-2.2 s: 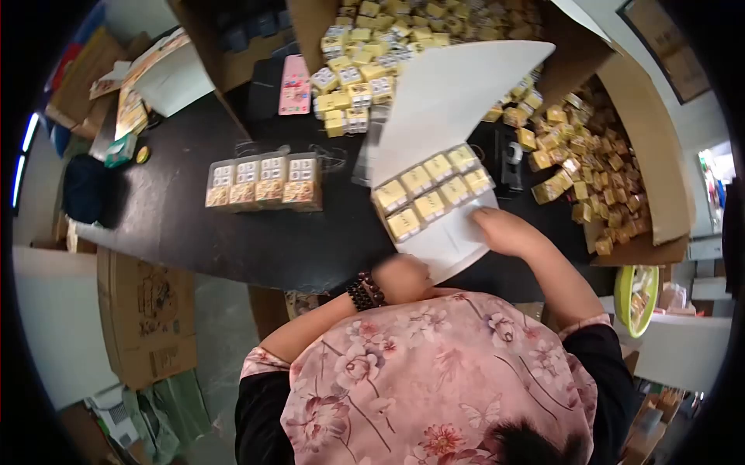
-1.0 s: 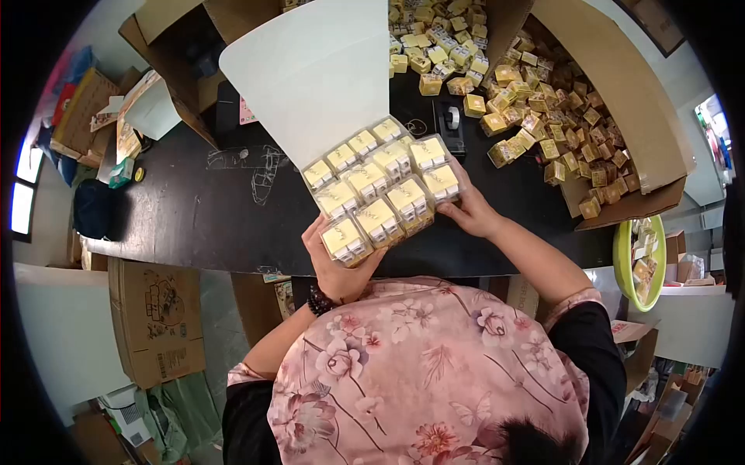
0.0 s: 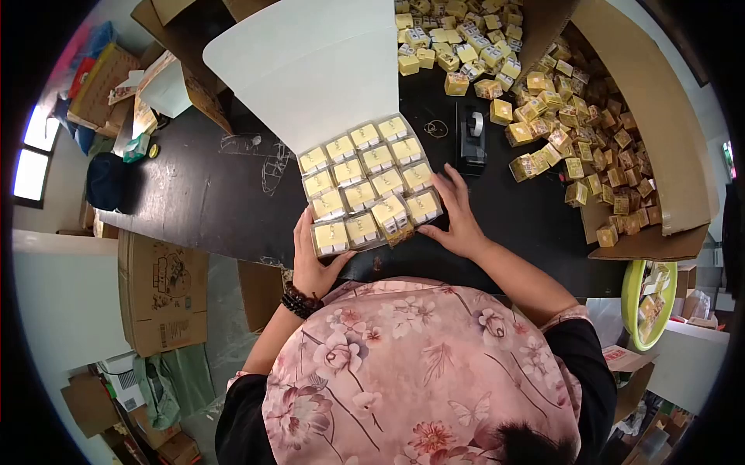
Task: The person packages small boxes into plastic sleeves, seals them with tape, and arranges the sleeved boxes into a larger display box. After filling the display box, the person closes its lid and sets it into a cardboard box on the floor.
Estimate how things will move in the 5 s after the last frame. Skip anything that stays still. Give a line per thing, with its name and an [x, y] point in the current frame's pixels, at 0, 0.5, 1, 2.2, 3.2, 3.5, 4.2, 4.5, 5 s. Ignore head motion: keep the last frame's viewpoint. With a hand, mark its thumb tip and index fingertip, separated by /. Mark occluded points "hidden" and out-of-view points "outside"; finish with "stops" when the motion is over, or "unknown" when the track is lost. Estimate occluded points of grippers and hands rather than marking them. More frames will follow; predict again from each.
yellow printed display box with lid: [368, 186] [368, 186] [368, 186] [368, 186] [365, 198] [367, 192] [374, 189] [384, 206] [384, 206]
bunch of sleeved small boxes: [375, 208] [363, 220] [354, 229] [371, 226] [371, 226] hidden hidden hidden hidden
left hand: [347, 252]/[307, 208] [331, 254]/[303, 210] [348, 271]/[326, 226] [232, 182]/[257, 161] [310, 229]/[299, 195] [336, 258]/[321, 225] [354, 256]/[346, 232] [466, 186]/[465, 150] [464, 181]/[464, 149]
right hand: [422, 225]/[429, 181] [384, 252]/[369, 219] [357, 274]/[338, 229] [421, 117]/[411, 103] [406, 218]/[416, 183] [415, 250]/[412, 230] [433, 247]/[434, 226] [481, 152]/[480, 155] [475, 185]/[474, 187]

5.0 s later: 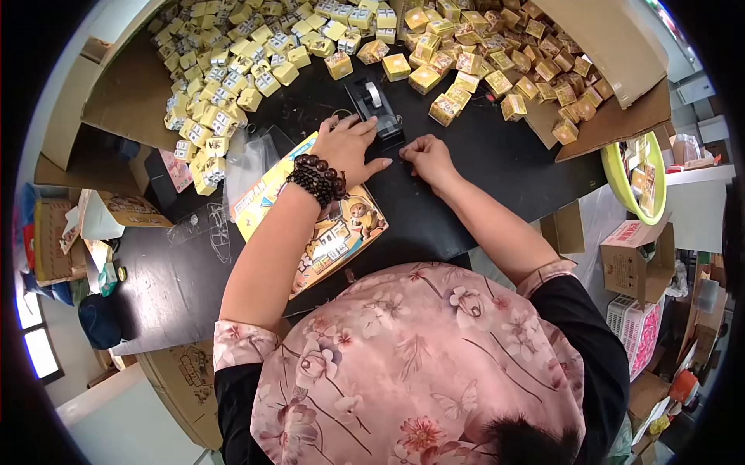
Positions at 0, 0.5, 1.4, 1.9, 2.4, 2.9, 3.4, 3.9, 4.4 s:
yellow printed display box with lid: [326, 223] [308, 212] [312, 211] [239, 286] [266, 384] [290, 345] [305, 319] [313, 316] [281, 326]
left hand: [386, 160]/[371, 127] [343, 256]/[341, 207] [263, 232]/[231, 233] [171, 370]/[188, 321] [266, 410]/[265, 397] [289, 354]/[298, 350] [306, 331]/[320, 328] [328, 305]/[335, 304] [293, 335]/[300, 336]
right hand: [403, 153]/[403, 155] [376, 249]/[376, 243] [385, 232]/[385, 199] [293, 240]/[274, 195] [232, 314]/[224, 305] [258, 305]/[251, 302] [258, 307]/[252, 303] [264, 307]/[257, 305] [274, 222]/[269, 210]

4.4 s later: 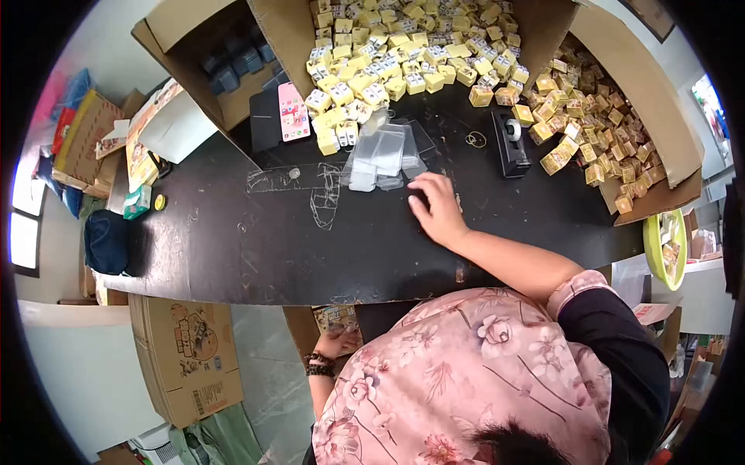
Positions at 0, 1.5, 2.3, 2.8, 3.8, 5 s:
clear plastic sleeve: hidden [518, 229] [497, 162] [491, 170] [504, 178] [515, 213]
left hand: [348, 330]/[354, 335] [513, 236]/[510, 230] [520, 217]/[491, 158] [487, 194]/[476, 170] [499, 219]/[505, 200] [511, 212]/[507, 177]
right hand: [414, 199]/[414, 186] [508, 240]/[484, 218] [538, 200]/[517, 182] [514, 201]/[512, 177] [521, 187]/[517, 174] [520, 197]/[516, 192]

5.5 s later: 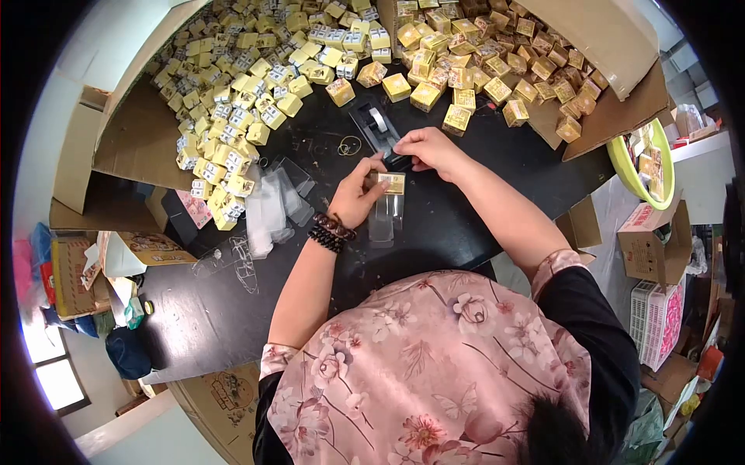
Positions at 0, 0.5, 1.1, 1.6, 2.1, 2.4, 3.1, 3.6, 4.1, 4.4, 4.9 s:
clear plastic sleeve: [388, 207] [388, 202] [391, 215] [310, 284] [251, 270] [234, 263] [147, 149] [149, 142] [157, 121] [157, 120] [239, 229]
small orange printed box: [391, 184] [390, 184] [385, 203] [310, 305] [259, 279] [247, 275] [152, 158] [153, 149] [160, 129] [160, 130] [245, 236]
left hand: [385, 186]/[381, 173] [384, 187]/[382, 173] [380, 215]/[368, 202] [314, 319]/[307, 289] [262, 278]/[248, 271] [249, 274]/[237, 266] [159, 151]/[147, 151] [158, 143]/[147, 148] [164, 125]/[158, 126] [165, 123]/[159, 126] [233, 235]/[230, 218]
right hand: [397, 144]/[398, 147] [412, 170]/[409, 172] [388, 206]/[401, 202] [214, 183]/[205, 158] [226, 99]/[215, 75] [256, 121]/[248, 102] outside outside outside outside [329, 127]/[306, 112]

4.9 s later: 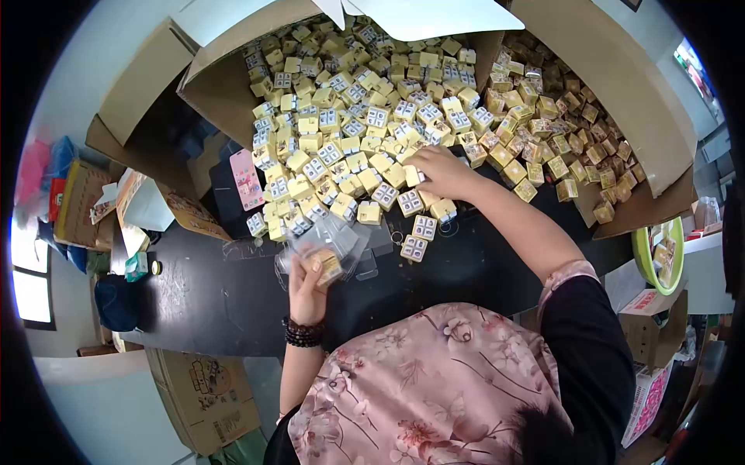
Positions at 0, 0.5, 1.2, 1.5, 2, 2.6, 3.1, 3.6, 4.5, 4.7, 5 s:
clear plastic sleeve: [319, 258] [400, 286] [430, 307] [441, 299] [452, 304] [457, 297] [473, 268] [474, 251] [473, 277] [453, 267] [445, 270]
small orange printed box: [324, 266] [395, 294] [426, 322] [436, 310] [452, 319] [453, 311] [468, 281] [472, 264] [474, 291] [459, 282] [452, 284]
yellow keychain toy with white keys: [413, 174] [454, 283] [440, 309] [448, 292] [453, 296] [460, 291] [477, 260] [478, 244] [472, 266] [451, 257] [443, 261]
left hand: [314, 263]/[310, 242] [403, 305]/[393, 269] [427, 317]/[429, 280] [434, 302]/[428, 268] [442, 303]/[436, 270] [451, 297]/[444, 264] [469, 262]/[470, 240] [471, 246]/[470, 225] [465, 271]/[457, 248] [447, 264]/[435, 240] [442, 269]/[428, 243]
right hand: [422, 187]/[406, 163] [459, 293]/[446, 244] [456, 312]/[452, 302] [453, 281]/[454, 276] [459, 284]/[456, 269] [462, 275]/[459, 269] [486, 221]/[481, 215] [476, 217]/[474, 219] [467, 257]/[481, 258] [454, 290]/[458, 251] [453, 289]/[447, 253]

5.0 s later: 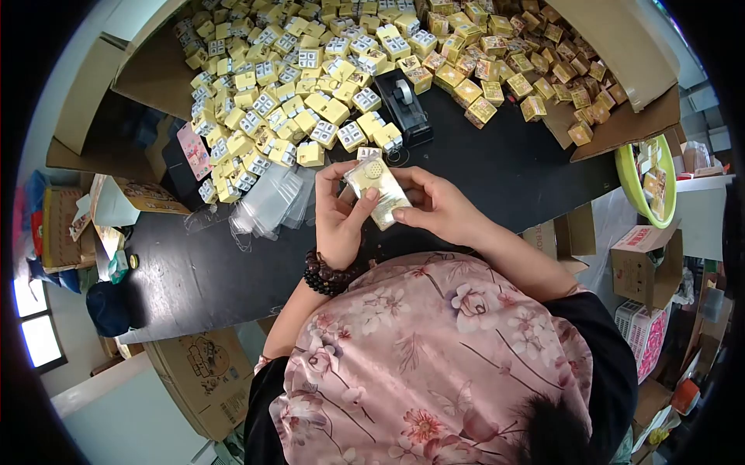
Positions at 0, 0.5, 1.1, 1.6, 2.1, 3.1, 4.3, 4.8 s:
clear plastic sleeve: [377, 192] [271, 244] [204, 281] stops
small orange printed box: [389, 208] [278, 257] [208, 290] stops
yellow keychain toy with white keys: [370, 180] [265, 235] [200, 274] stops
clear plastic sleeve: hidden hidden [270, 199] [338, 220] [371, 227] [375, 220] [355, 189] [365, 188]
small orange printed box: [480, 112] [480, 112] [480, 112] [480, 112] [480, 112] [456, 148] [375, 181] [375, 174]
left hand: [374, 191]/[353, 165] [213, 257]/[201, 241] [281, 218]/[272, 202] [333, 233]/[321, 206] [356, 225]/[353, 215] [353, 236]/[354, 235] [361, 215]/[348, 202] [351, 228]/[347, 194]
right hand: [394, 216]/[383, 176] [392, 197]/[392, 176] [392, 200]/[389, 191] [361, 203]/[353, 198] [378, 212]/[362, 194] [455, 170]/[456, 127] [389, 185]/[387, 175] [398, 181]/[412, 159]

